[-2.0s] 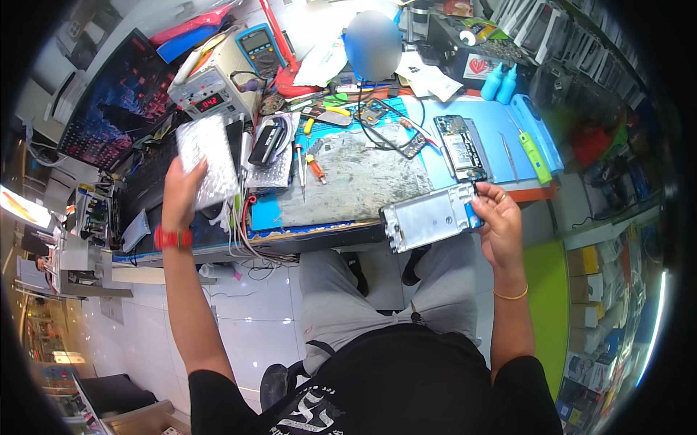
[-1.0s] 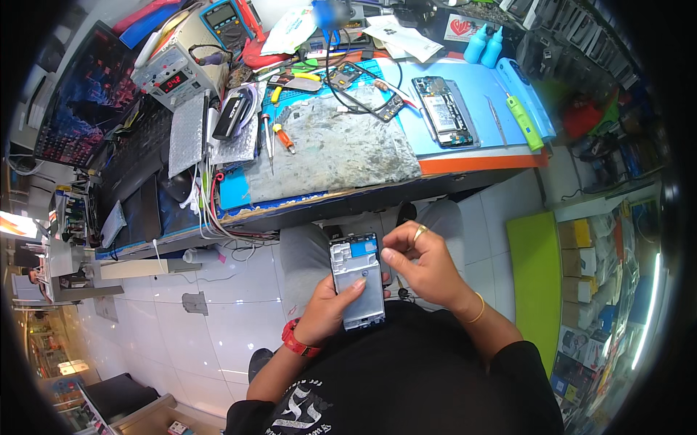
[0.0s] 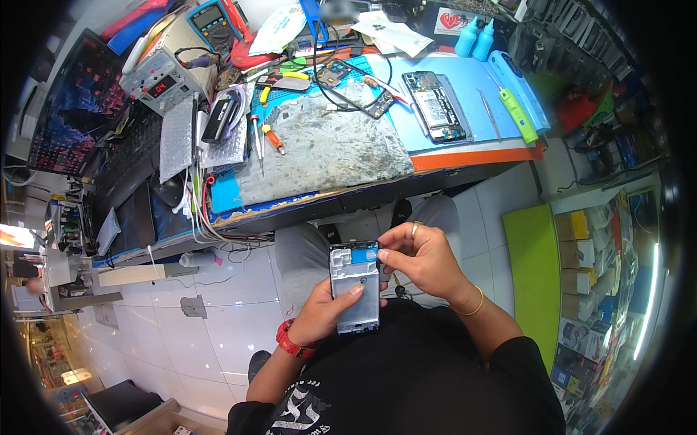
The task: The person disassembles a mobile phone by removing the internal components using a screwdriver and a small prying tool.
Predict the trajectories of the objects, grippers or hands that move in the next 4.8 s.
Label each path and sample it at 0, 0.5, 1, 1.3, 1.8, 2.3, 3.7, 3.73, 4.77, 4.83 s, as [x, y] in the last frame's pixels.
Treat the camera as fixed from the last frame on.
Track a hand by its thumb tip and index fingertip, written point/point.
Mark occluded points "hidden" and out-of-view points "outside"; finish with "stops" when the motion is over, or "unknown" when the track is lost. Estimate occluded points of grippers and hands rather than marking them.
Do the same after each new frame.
silver phone screen frame: [355, 287] [357, 283] [357, 280] [352, 275] [164, 168] [170, 148] stops
opened phone with exposed battery: [435, 107] [435, 107] [435, 107] [435, 107] [435, 107] [434, 103] [334, 160] [333, 160] [333, 154] [333, 154]
left hand: [362, 288]/[373, 268] [363, 286]/[369, 268] [363, 281]/[366, 265] [358, 278]/[363, 263] [159, 158]/[160, 152] [171, 143]/[163, 142] [236, 163]/[224, 156] [247, 165]/[236, 157] [262, 166]/[259, 160] [262, 167]/[259, 160]
right hand: [382, 254]/[382, 244] [376, 250]/[383, 248] [368, 242]/[374, 240] [363, 240]/[366, 230] [438, 186]/[445, 179] [430, 124]/[457, 102] [352, 158]/[346, 137] [351, 162]/[345, 141] [355, 174]/[354, 156] [355, 174]/[354, 156]

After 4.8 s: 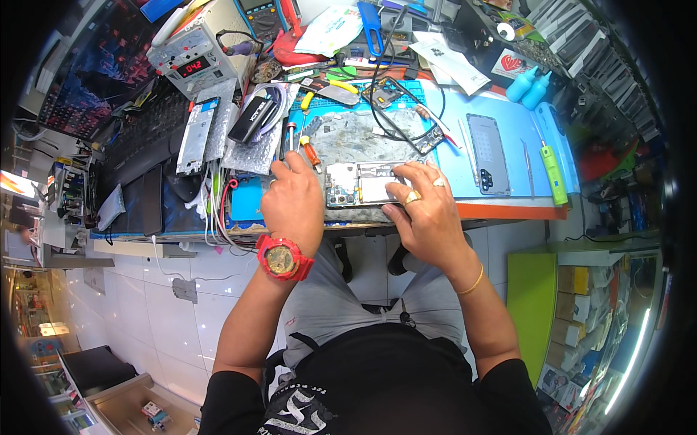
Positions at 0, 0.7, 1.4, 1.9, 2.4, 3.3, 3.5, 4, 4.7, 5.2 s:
silver precision screwdriver: [291, 148] [297, 152] [417, 173] [383, 183] [383, 181] [375, 174] [377, 170] [374, 176] [384, 171] [407, 148]
left hand: [291, 179]/[290, 171] [295, 203]/[291, 187] [353, 215]/[325, 190] [355, 211]/[328, 185] [355, 213]/[328, 187] [353, 211]/[328, 187] [354, 210]/[327, 186] [354, 211]/[325, 187] [349, 211]/[332, 190] [318, 186]/[313, 181]
right hand: [391, 208]/[394, 190] [403, 213]/[406, 199] [403, 179]/[425, 137] [378, 186]/[385, 147] [376, 184]/[384, 145] [363, 186]/[365, 161] [369, 178]/[374, 157] [365, 182]/[370, 153] [372, 182]/[377, 146] [392, 156]/[415, 120]

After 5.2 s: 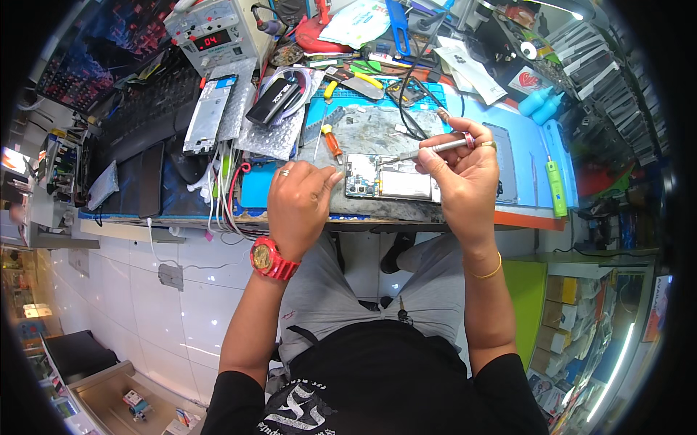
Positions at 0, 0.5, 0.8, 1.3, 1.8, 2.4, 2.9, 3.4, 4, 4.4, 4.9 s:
silver precision screwdriver: [433, 149] [381, 156] [400, 124] [374, 123] [352, 122] [372, 166] [362, 177] [384, 175] [374, 175] [537, 143] [545, 160]
small orange screwdriver: [332, 142] [332, 142] [332, 142] [331, 94] [341, 95] stops
left hand: [335, 178]/[331, 172] [340, 182]/[335, 171] [329, 177]/[325, 175] [326, 176]/[323, 169] [326, 179]/[321, 173] [325, 177]/[321, 173] [327, 178]/[322, 172] [324, 178]/[321, 174] stops
right hand: [420, 155]/[444, 123] [377, 159]/[400, 127] [381, 130]/[391, 113] [336, 115]/[346, 114] [364, 128]/[362, 123] [391, 166]/[391, 163] [376, 174]/[381, 172] [382, 188]/[386, 173] [380, 182]/[382, 168] [537, 146]/[538, 132] [415, 206]/[417, 152]

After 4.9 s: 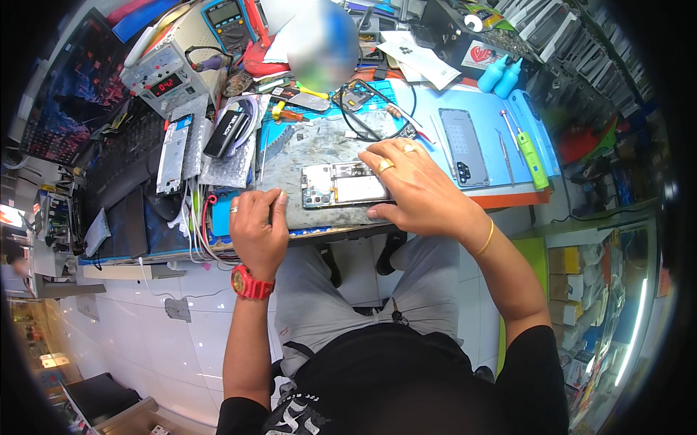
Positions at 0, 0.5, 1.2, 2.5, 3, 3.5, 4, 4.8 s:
opened phone with exposed battery: [351, 184] [358, 181] [317, 257] [326, 267] stops
left hand: [281, 196]/[277, 194] [289, 215]/[279, 203] [317, 260]/[328, 229] [330, 270]/[335, 239] [330, 272]/[337, 240] [327, 272]/[336, 240] stops
right hand: [378, 208]/[368, 155] [382, 206]/[379, 144] [382, 300]/[388, 255] [373, 308]/[381, 277] [374, 307]/[382, 278] [378, 307]/[382, 280] [378, 306]/[380, 280] [386, 295]/[388, 279]

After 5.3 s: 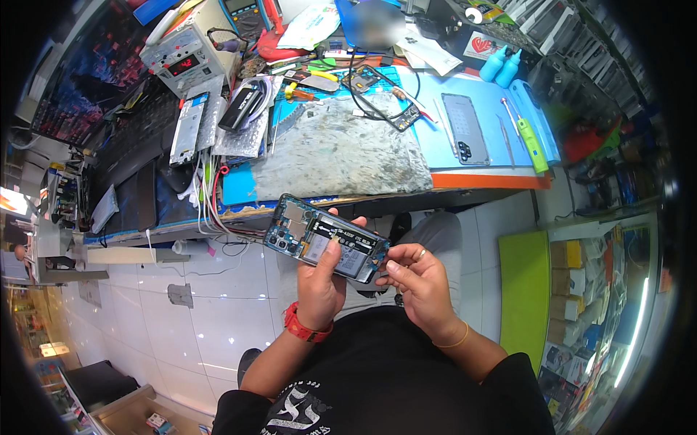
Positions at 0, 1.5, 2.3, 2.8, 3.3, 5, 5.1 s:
left hand: [335, 242]/[333, 210] [340, 246]/[336, 213] [328, 249]/[318, 216] [326, 247]/[320, 215] [325, 246]/[321, 215] [353, 241]/[367, 227] [354, 240]/[368, 228]
right hand: [393, 263]/[392, 253] [381, 267]/[395, 253] [369, 269]/[382, 255] [371, 269]/[382, 257] [380, 268]/[390, 244] [396, 270]/[391, 258] [396, 272]/[391, 259]

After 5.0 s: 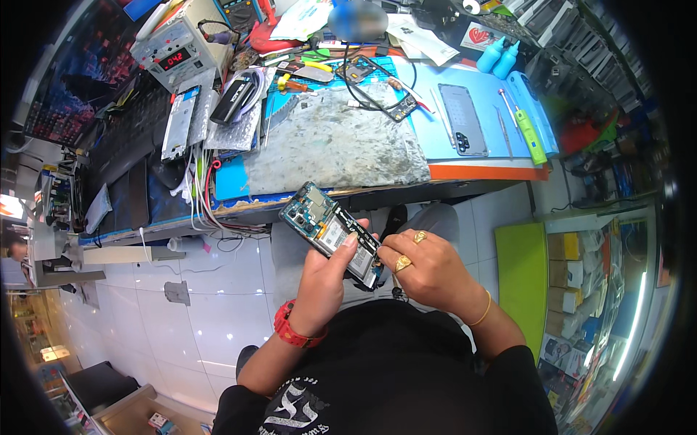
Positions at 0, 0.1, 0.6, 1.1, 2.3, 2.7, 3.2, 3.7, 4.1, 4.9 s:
opened phone with exposed battery: [332, 234] [333, 235] [336, 234] [346, 231] [348, 229] [350, 231] [354, 231] [357, 235] [360, 234] [354, 231]
left hand: [349, 235]/[364, 221] [350, 234]/[364, 221] [367, 254]/[363, 222] [371, 268]/[355, 221] [373, 273]/[352, 217] [374, 274]/[355, 217] [373, 273]/[357, 217] [381, 279]/[362, 221] [378, 278]/[365, 221] [374, 277]/[354, 219]
right hand: [394, 264]/[389, 252] [394, 266]/[389, 253] [394, 270]/[388, 257] [395, 277]/[387, 262] [393, 275]/[390, 263] [386, 277]/[399, 272] [387, 279]/[399, 275] [395, 280]/[403, 274] [389, 284]/[403, 279] [406, 276]/[401, 262]

